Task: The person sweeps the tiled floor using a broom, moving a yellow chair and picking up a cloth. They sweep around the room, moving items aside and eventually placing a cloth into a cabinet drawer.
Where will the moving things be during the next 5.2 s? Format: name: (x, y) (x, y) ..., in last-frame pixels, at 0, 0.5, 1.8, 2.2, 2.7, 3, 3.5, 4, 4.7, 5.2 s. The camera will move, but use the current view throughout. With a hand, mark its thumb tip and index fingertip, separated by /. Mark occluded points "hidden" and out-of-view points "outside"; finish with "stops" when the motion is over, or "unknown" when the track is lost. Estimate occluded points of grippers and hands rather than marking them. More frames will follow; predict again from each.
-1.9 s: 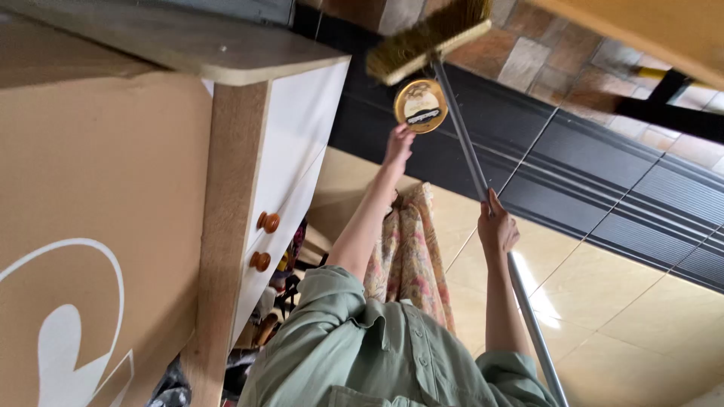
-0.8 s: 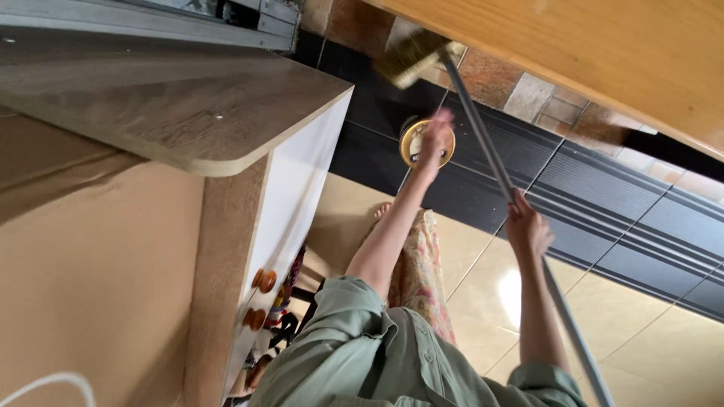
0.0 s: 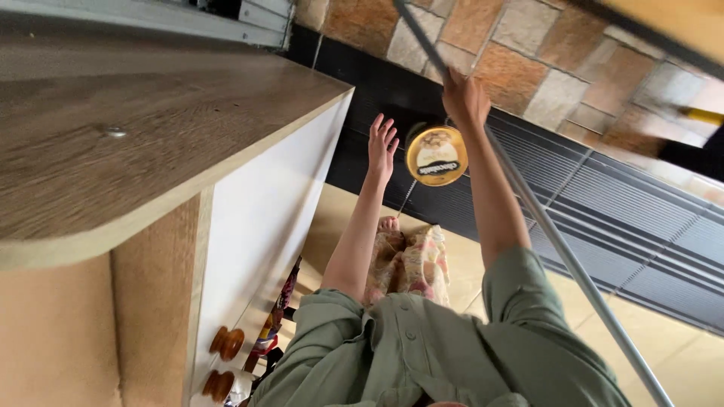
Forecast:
broom with grey handle: (498, 153) (516, 206) (553, 186) (520, 182) (556, 159) (634, 208) (626, 249) (639, 157) (662, 184) (568, 279)
left hand: (381, 126)/(381, 115) (389, 168)/(385, 156) (399, 177)/(395, 163) (416, 186)/(413, 171) (450, 184)/(447, 166) (478, 203)/(476, 184) (487, 209)/(486, 190) (488, 181)/(486, 162) (501, 201)/(501, 181) (500, 219)/(498, 198)
right hand: (446, 74)/(448, 66) (532, 260)/(540, 240) (545, 231)/(552, 217) (520, 225)/(526, 208) (553, 184)/(559, 169) (629, 227)/(635, 218) (612, 278)/(618, 267) (632, 170)/(630, 169) (649, 202)/(656, 195) (552, 319)/(555, 310)

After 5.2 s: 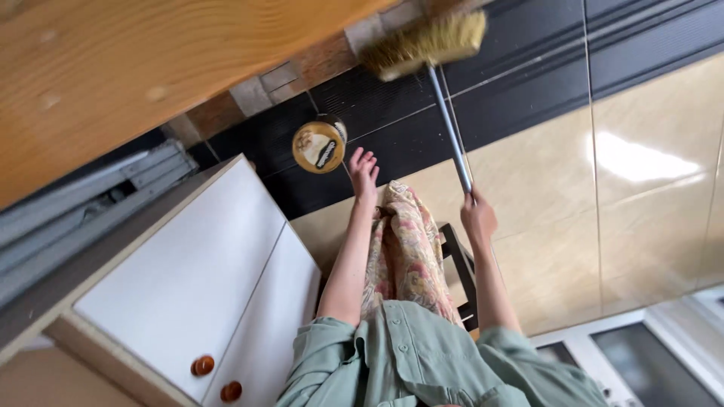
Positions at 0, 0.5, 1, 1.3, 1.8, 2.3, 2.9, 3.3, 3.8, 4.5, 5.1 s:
broom with grey handle: (458, 156) (310, 85) (400, 150) (249, 136) (380, 135) (290, 132) (344, 124) (456, 146) (408, 129) (383, 143) (414, 168)
round gold Chocolatos tin: (319, 146) (319, 146) (319, 146) (319, 146) (319, 146) (319, 146) (319, 146) (336, 158) (271, 121) (184, 155) (184, 155)
left hand: (371, 161)/(363, 148) (319, 167)/(314, 158) (310, 184)/(303, 176) (304, 198)/(298, 192) (309, 211)/(303, 205) (325, 196)/(323, 189) (338, 189)/(334, 187) (351, 170)/(352, 175) (289, 133)/(292, 141) (245, 149)/(246, 142) (326, 211)/(325, 202)
right hand: (469, 194)/(472, 184) (322, 94)/(320, 85) (428, 179)/(431, 165) (262, 139)/(259, 131) (403, 143)/(398, 132) (313, 138)/(311, 126) (360, 133)/(356, 118) (481, 190)/(485, 174) (433, 171)/(435, 157) (410, 169)/(411, 156) (436, 189)/(433, 175)

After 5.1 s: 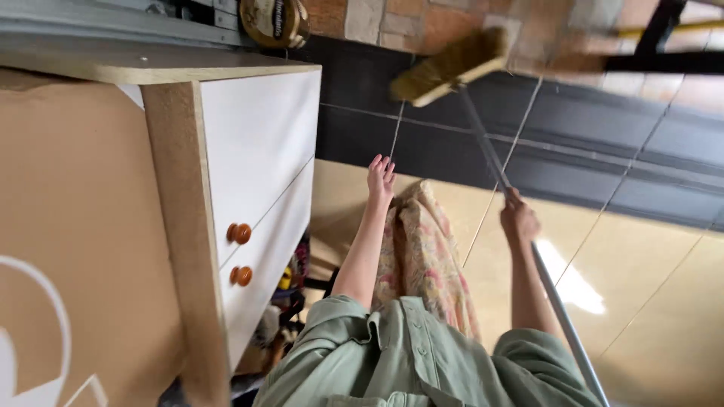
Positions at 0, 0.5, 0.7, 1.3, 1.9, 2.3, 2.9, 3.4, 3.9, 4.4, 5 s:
broom with grey handle: (498, 172) (500, 171) (533, 164) (575, 220) (666, 206) (551, 266) (331, 382) (511, 380) outside (677, 353) outside
left hand: (379, 163)/(379, 155) (397, 168)/(398, 160) (393, 174)/(391, 167) (446, 182)/(444, 171) outside unknown
right hand: (508, 200)/(510, 187) (482, 113)/(484, 97) (528, 104)/(532, 95) (578, 244)/(580, 235) (524, 156)/(530, 141) unknown

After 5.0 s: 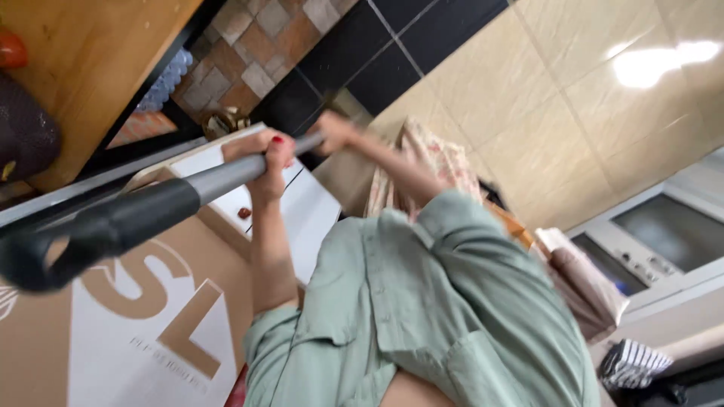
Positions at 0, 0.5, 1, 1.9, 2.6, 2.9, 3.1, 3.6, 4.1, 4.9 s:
broom with grey handle: (303, 145) (336, 65) outside (320, 120) outside outside outside outside outside outside
left hand: (278, 134)/(283, 151) (264, 89)/(269, 103) outside (324, 85)/(322, 109) outside outside outside outside outside outside
right hand: (317, 146)/(315, 142) (358, 60)/(347, 51) (399, 31)/(401, 26) (324, 139)/(315, 135) outside outside outside outside outside outside

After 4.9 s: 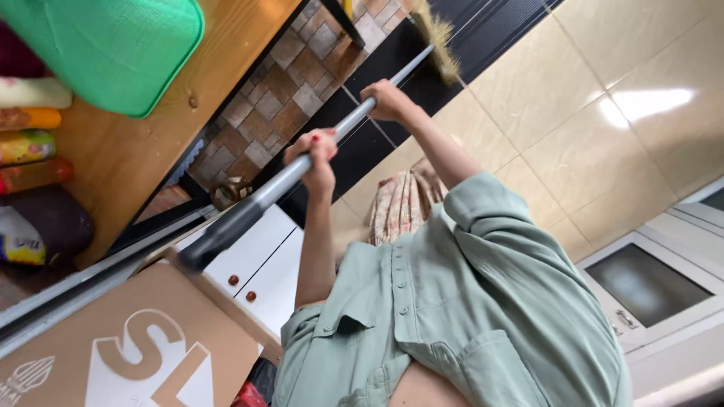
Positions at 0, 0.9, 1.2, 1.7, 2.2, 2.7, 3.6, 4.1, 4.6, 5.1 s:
broom with grey handle: (353, 119) outside outside outside (473, 5) outside outside outside outside outside
left hand: (318, 134)/(318, 156) outside/(392, 6) outside outside outside/(484, 9) outside outside outside outside outside
right hand: (369, 110)/(370, 107) outside (445, 34)/(437, 31) outside (456, 19)/(455, 15) outside outside outside outside outside

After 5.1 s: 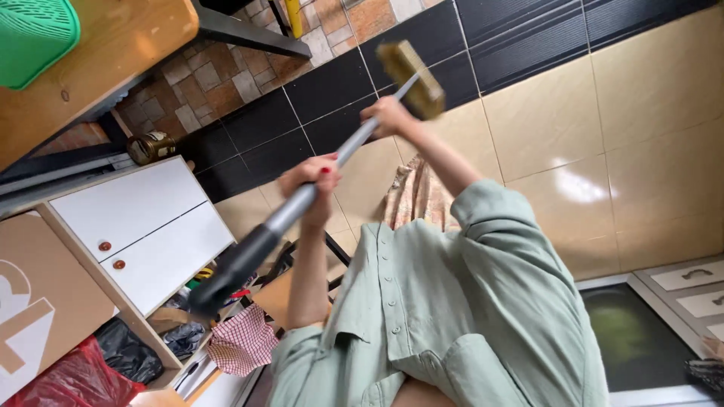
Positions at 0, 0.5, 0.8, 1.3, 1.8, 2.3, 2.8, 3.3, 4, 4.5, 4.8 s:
broom with grey handle: (355, 140) (321, 166) (394, 138) (460, 130) (432, 35) (466, 98) (482, 109) (597, 35) outside outside outside
left hand: (324, 169)/(321, 184) (253, 210)/(256, 218) (359, 186)/(349, 203) (434, 106)/(431, 122) (406, 45)/(396, 52) (491, 106)/(471, 127) (516, 57)/(500, 90) (643, 87)/(611, 105) outside outside outside
right hand: (367, 130)/(366, 125) (354, 144)/(354, 141) (401, 119)/(401, 115) (477, 117)/(473, 127) (430, 17)/(433, 23) (450, 91)/(453, 84) (459, 120)/(461, 118) (559, 21)/(566, 18) outside (687, 5)/(671, 18) outside

